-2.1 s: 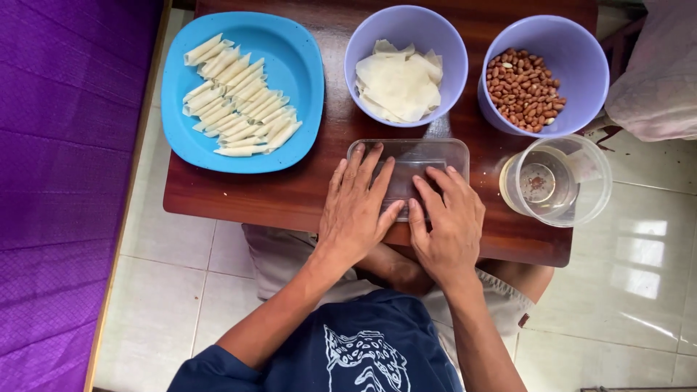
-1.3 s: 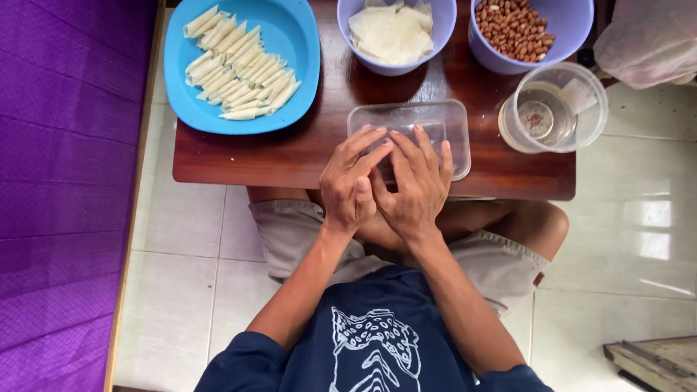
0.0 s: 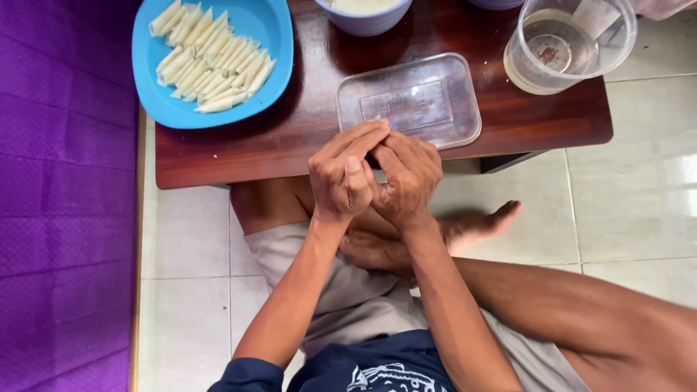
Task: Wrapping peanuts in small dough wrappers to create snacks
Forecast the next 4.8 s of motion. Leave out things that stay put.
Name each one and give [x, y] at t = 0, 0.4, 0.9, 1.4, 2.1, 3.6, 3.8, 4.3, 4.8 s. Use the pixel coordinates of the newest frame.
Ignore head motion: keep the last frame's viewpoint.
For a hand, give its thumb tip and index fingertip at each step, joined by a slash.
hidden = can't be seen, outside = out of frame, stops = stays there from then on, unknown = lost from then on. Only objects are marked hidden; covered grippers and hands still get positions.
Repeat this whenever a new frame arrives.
left hand: [352, 159]/[389, 126] [346, 145]/[380, 122] [303, 174]/[337, 145] [191, 179]/[152, 161] [200, 179]/[168, 164] [380, 40]/[377, 34] [378, 26]/[371, 13] outside outside
right hand: [360, 157]/[366, 146] [366, 137]/[368, 153] [408, 158]/[399, 150] [566, 140]/[584, 129] [563, 154]/[568, 139] [473, 28]/outside [473, 20]/outside [380, 151]/[391, 98] [386, 12]/outside

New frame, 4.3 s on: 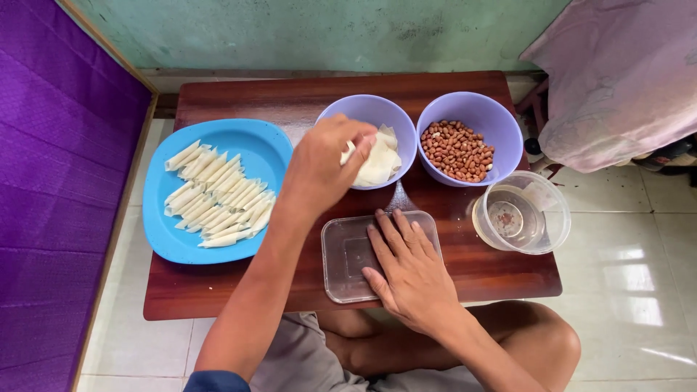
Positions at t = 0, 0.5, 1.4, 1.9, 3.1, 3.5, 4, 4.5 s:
small square white dough wrapper: hidden hidden [362, 140] [342, 127] [328, 121] stops
left hand: [369, 142]/[373, 134] [335, 115]/[349, 97] [360, 117]/[361, 108] [336, 110]/[349, 104] [313, 96]/[326, 78] [318, 97]/[327, 79] stops
right hand: [365, 271]/[375, 225] [371, 157]/[368, 138] [383, 130]/[375, 128] [382, 144]/[369, 129] [372, 143]/[368, 138] [363, 128]/[363, 134] [363, 155]/[363, 152] [369, 157]/[363, 153]

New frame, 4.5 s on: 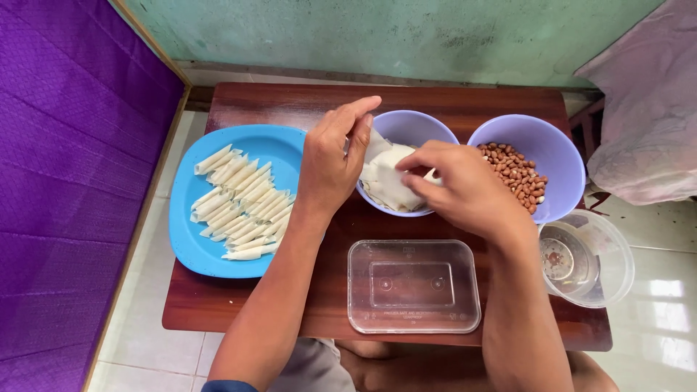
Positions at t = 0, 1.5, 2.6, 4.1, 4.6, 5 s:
small square white dough wrapper: [377, 144] [418, 150] [404, 148] [437, 138] [447, 129] [405, 158]
left hand: [368, 118]/[380, 98] [409, 145]/[412, 132] [418, 155]/[413, 125] [412, 150]/[400, 157] [391, 171]/[397, 168] [395, 144]/[403, 139]
right hand: [412, 183]/[405, 177] [431, 137]/[424, 134] [416, 160]/[418, 143] [445, 125]/[447, 138] [456, 120]/[458, 125] [434, 134]/[438, 108]

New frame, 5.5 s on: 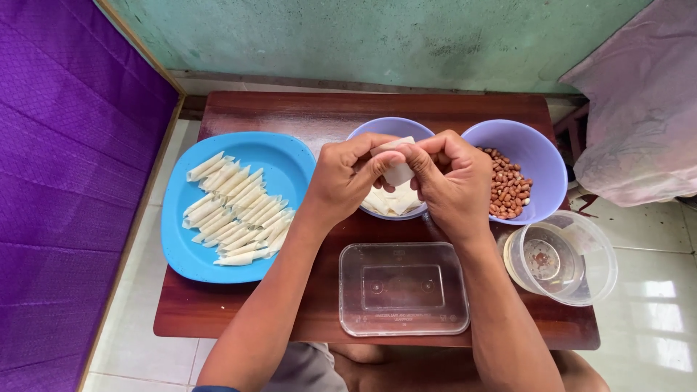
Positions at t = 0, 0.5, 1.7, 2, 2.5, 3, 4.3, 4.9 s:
small square white dough wrapper: [395, 159] [392, 152] [390, 137] [382, 144] [384, 144] [389, 153] [408, 157] [398, 176]
left hand: [396, 154]/[405, 141] [385, 142]/[393, 135] [373, 135]/[381, 132] [376, 140]/[379, 140] [375, 137]/[381, 144] [371, 138]/[378, 160] [393, 154]/[393, 120] [398, 159]/[390, 126]
right hand: [404, 146]/[408, 154] [406, 147]/[407, 154] [400, 153]/[401, 151] [399, 156]/[398, 149] [400, 154]/[396, 137] [396, 159]/[396, 143] [402, 164]/[416, 148] [409, 147]/[407, 142]

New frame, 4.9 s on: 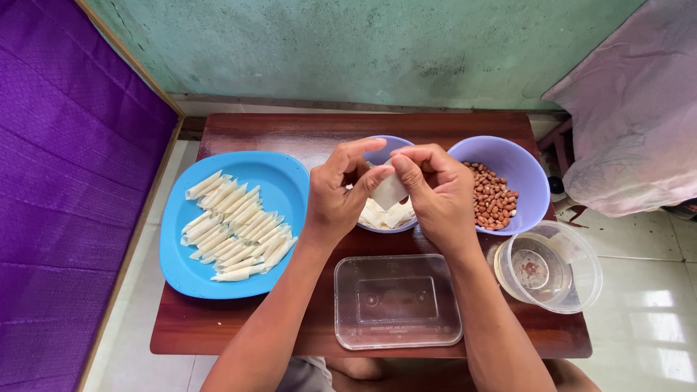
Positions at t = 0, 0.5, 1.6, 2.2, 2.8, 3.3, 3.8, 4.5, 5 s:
small square white dough wrapper: [388, 187] [405, 166] [398, 161] [398, 162] [405, 164] [404, 164] [401, 167] [393, 174] [380, 179]
left hand: [387, 171]/[379, 140] [408, 191]/[399, 189] [382, 163]/[384, 170] [377, 166]/[381, 172] [374, 168]/[381, 168] [375, 168]/[377, 166] [374, 170]/[376, 172] [363, 171]/[374, 173] [362, 152]/[366, 169]
right hand: [397, 159]/[395, 155] [424, 144]/[425, 139] [412, 141]/[419, 130] [418, 140]/[421, 129] [392, 160]/[409, 130] [387, 161]/[404, 129] [385, 164]/[402, 130] [387, 165]/[400, 136] [390, 160]/[394, 140]

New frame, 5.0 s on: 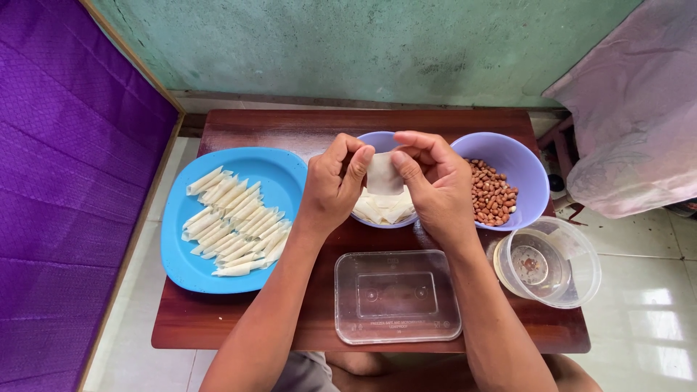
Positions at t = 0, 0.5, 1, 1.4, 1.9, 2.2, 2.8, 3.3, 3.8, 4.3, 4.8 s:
small square white dough wrapper: [383, 174] [378, 161] [376, 168] [378, 162] [384, 172] [408, 249] [387, 289] [397, 290] stops
left hand: [366, 146]/[369, 163] [368, 146]/[365, 165] [381, 157]/[384, 159] [371, 143]/[384, 143] [347, 151]/[361, 195] [351, 219]/[364, 261] [374, 293]/[373, 280] [449, 215]/[442, 203] [446, 207]/[453, 197] [432, 207]/[460, 189] [434, 205]/[459, 192]
right hand: [394, 155]/[398, 134] [375, 172]/[369, 140] [375, 175]/[380, 141] [387, 162]/[394, 145] [401, 170]/[404, 164] [426, 250]/[431, 236] [392, 301]/[393, 294] [466, 206]/[460, 172] [496, 176]/[486, 165] [489, 193]/[486, 187] [500, 190]/[488, 187]

